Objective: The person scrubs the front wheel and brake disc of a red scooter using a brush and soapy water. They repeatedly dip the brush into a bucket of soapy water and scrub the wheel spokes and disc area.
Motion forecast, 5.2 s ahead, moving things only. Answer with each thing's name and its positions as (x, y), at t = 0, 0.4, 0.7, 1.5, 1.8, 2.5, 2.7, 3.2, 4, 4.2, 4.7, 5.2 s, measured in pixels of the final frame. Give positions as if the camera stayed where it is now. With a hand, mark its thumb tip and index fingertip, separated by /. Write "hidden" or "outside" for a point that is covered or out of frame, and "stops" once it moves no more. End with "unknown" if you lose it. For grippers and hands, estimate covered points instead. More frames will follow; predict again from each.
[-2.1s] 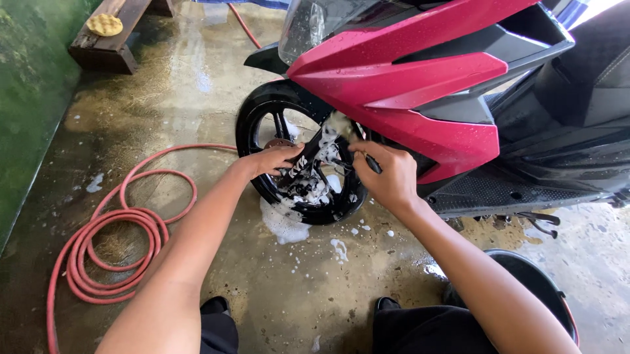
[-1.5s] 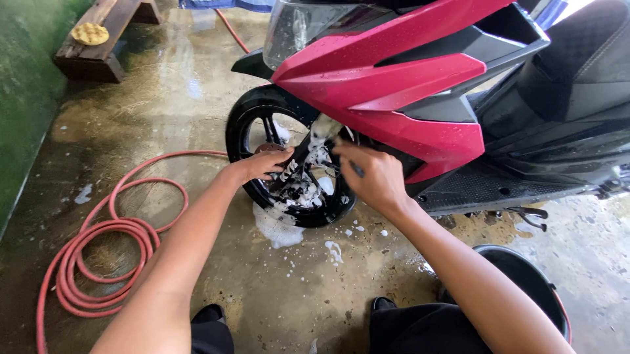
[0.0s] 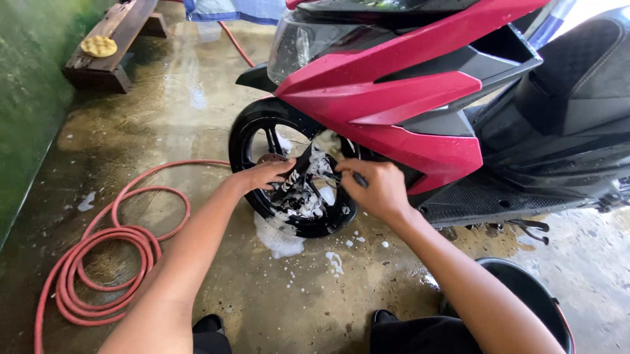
left hand: (297, 157)/(287, 162) (297, 157)/(288, 162) (297, 157)/(289, 162) (296, 159)/(288, 163) (297, 160)/(290, 164) (297, 159)/(289, 163) (297, 159)/(287, 163) (297, 158)/(288, 162) (297, 159)/(288, 163) (298, 159)/(289, 164) (298, 159)/(289, 164) (287, 146)/(288, 164)

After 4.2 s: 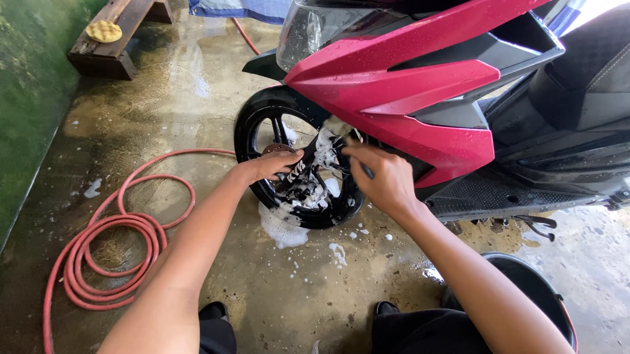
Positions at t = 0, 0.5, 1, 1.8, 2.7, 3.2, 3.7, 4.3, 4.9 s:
paintbrush with dark handle and pale bristles: (351, 146) (351, 147) (344, 153) (333, 165) (324, 153) (315, 156) (330, 161) (336, 155) (342, 150)
left hand: (305, 150)/(294, 155) (304, 150)/(294, 154) (294, 136)/(293, 155) (292, 134)/(295, 155) (296, 138)/(294, 156) (287, 132)/(296, 155) (288, 132)/(297, 154) (291, 135)/(296, 156) (292, 135)/(295, 154)
right hand: (352, 161)/(345, 150) (354, 164)/(345, 156) (350, 172)/(343, 166) (338, 179)/(334, 172) (332, 170)/(325, 161) (315, 168)/(309, 162) (338, 170)/(333, 164) (341, 173)/(335, 164) (342, 169)/(340, 159)

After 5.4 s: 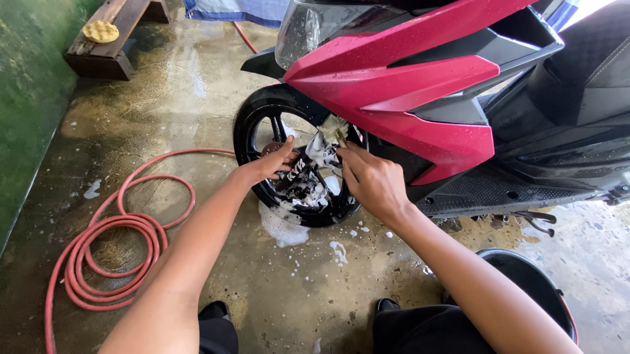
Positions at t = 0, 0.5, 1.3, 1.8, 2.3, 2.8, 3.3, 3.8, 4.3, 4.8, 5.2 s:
paintbrush with dark handle and pale bristles: (344, 146) (339, 149) (343, 146) (324, 150) (313, 148) (312, 145) (320, 141) (308, 137) (311, 141) (305, 146) (309, 141)
left hand: (290, 132)/(294, 154) (291, 131)/(293, 153) (346, 175)/(353, 140) (326, 151)/(331, 138) (318, 148)/(316, 136) (320, 145)/(311, 133) (325, 142)/(323, 130) (324, 136)/(319, 126) (323, 140)/(320, 130) (309, 142)/(307, 134) (309, 141)/(313, 132)
right hand: (345, 164)/(338, 153) (344, 168)/(339, 160) (336, 170)/(342, 155) (383, 164)/(372, 143) (388, 188)/(388, 171) (374, 170)/(374, 157) (372, 166)/(365, 167) stops

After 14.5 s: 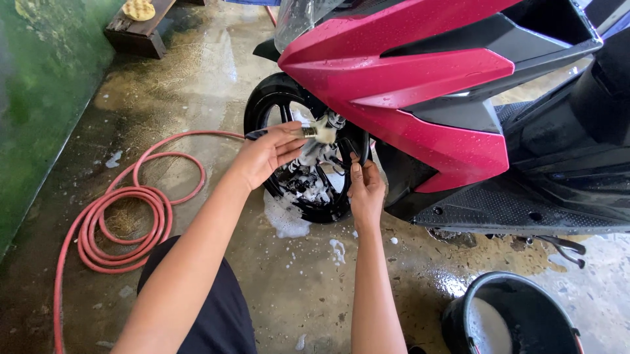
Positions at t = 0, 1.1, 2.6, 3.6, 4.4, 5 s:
paintbrush with dark handle and pale bristles: (292, 133) (291, 146) (290, 136) (293, 145) (293, 144) (294, 138)
left hand: (293, 131)/(301, 123) (295, 147)/(301, 137) (293, 133)/(300, 124) (300, 146)/(305, 135) (297, 143)/(303, 133) (296, 136)/(303, 129)

